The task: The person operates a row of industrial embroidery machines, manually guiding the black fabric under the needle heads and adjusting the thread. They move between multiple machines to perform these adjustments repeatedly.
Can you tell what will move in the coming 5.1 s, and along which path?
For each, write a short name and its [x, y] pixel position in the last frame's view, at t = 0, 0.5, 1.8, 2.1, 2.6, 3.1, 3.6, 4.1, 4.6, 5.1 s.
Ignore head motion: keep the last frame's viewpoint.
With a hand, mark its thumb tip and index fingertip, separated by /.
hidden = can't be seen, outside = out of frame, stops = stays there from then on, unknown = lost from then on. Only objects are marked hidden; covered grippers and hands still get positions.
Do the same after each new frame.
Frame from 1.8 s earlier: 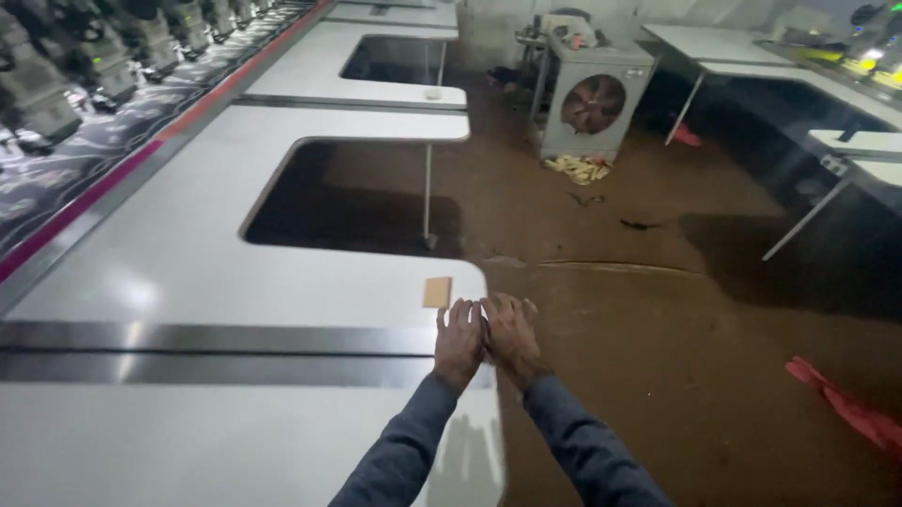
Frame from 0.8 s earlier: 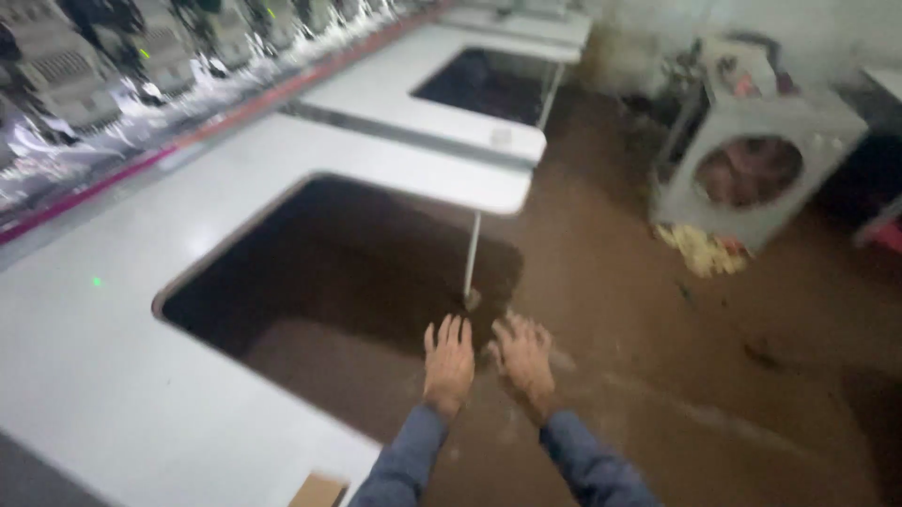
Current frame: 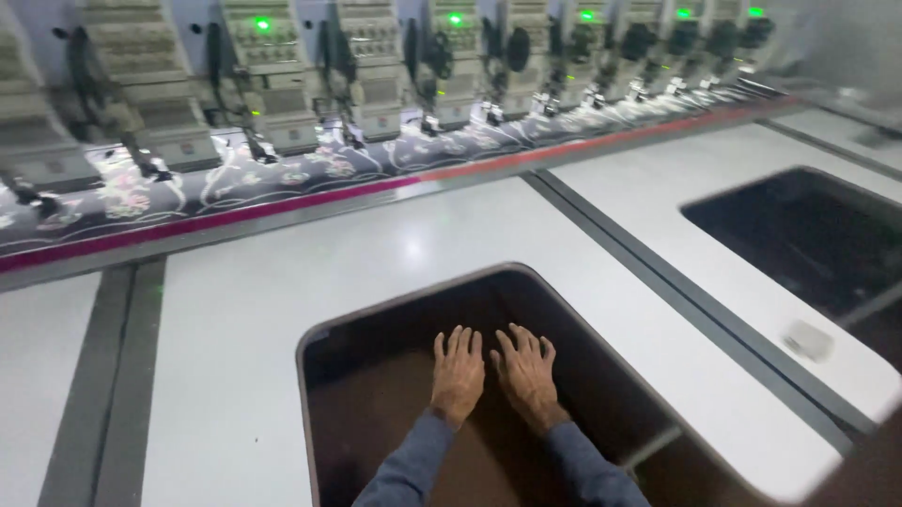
left hand: [480, 364]/[477, 337] [394, 277]/[389, 261] [212, 210]/[201, 202] [180, 203]/[180, 207] [141, 171]/[138, 182] [135, 174]/[135, 179] [177, 205]/[181, 208] [219, 236]/[215, 227] [254, 182]/[254, 190] [252, 158]/[254, 165]
right hand: [492, 354]/[499, 334] [399, 263]/[399, 251] [204, 195]/[207, 191] [187, 194]/[185, 187] [162, 176]/[168, 176] [169, 177]/[172, 181] [202, 215]/[204, 214] [229, 227]/[221, 216] [272, 191]/[273, 192] [268, 150]/[272, 153]

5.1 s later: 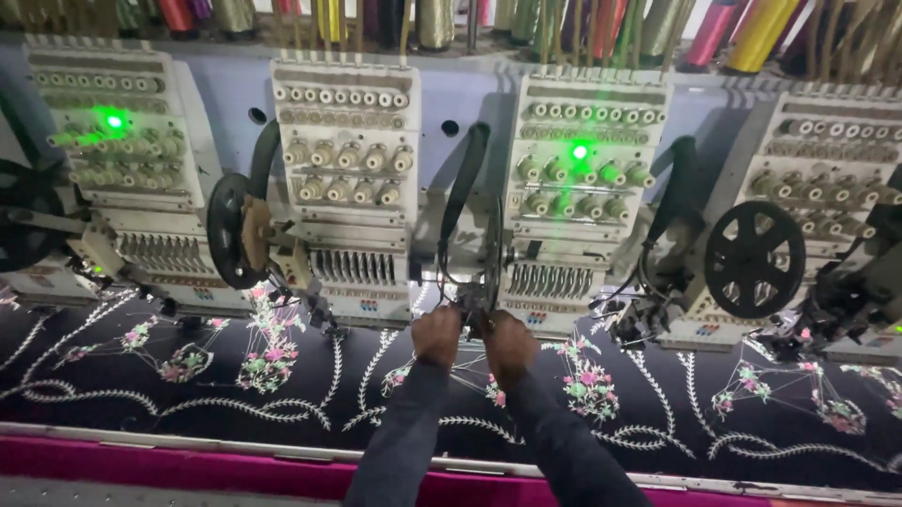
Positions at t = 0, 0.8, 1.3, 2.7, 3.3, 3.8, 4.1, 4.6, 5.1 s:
sequin feeder attachment with black reel: [712, 279] [712, 279] [712, 279] [699, 283] [686, 280] [684, 273] stops
left hand: [452, 312]/[451, 323] [471, 350]/[469, 351] [505, 414]/[502, 397] [602, 314]/[601, 315] [576, 325]/[572, 333] [639, 425]/[626, 392] [658, 419]/[654, 396] [728, 342]/[723, 349] [739, 329]/[737, 335]
right hand: [483, 324]/[486, 323] [491, 335]/[495, 342] [532, 429]/[526, 414] [632, 335]/[629, 329] [639, 328]/[637, 333] [658, 418]/[654, 416] [679, 425]/[669, 411] [776, 370]/[773, 370] [794, 336]/[783, 329]

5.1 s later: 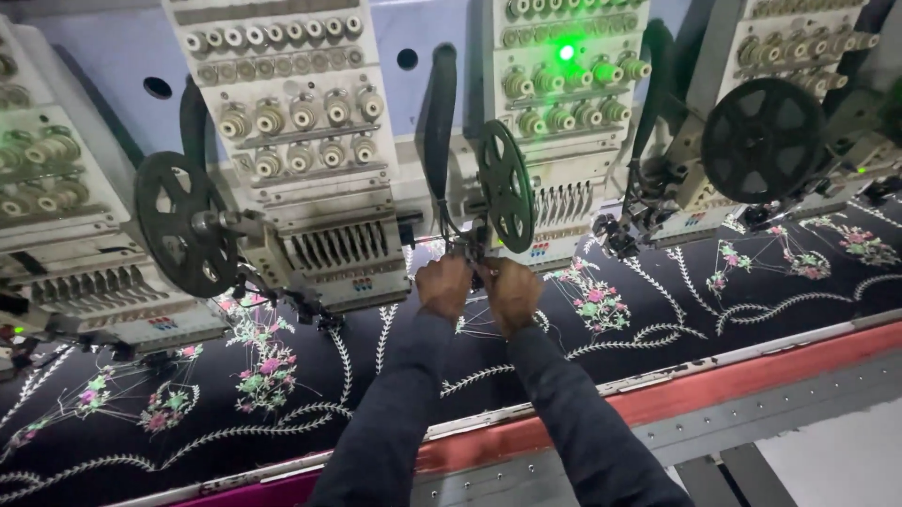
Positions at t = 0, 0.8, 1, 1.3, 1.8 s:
left hand: [458, 270]/[458, 276] [474, 392]/[475, 368] [481, 414]/[473, 384] [499, 502]/[490, 458] outside
right hand: [483, 270]/[480, 263] [491, 365]/[494, 348] [503, 409]/[512, 380] outside/[523, 473] outside

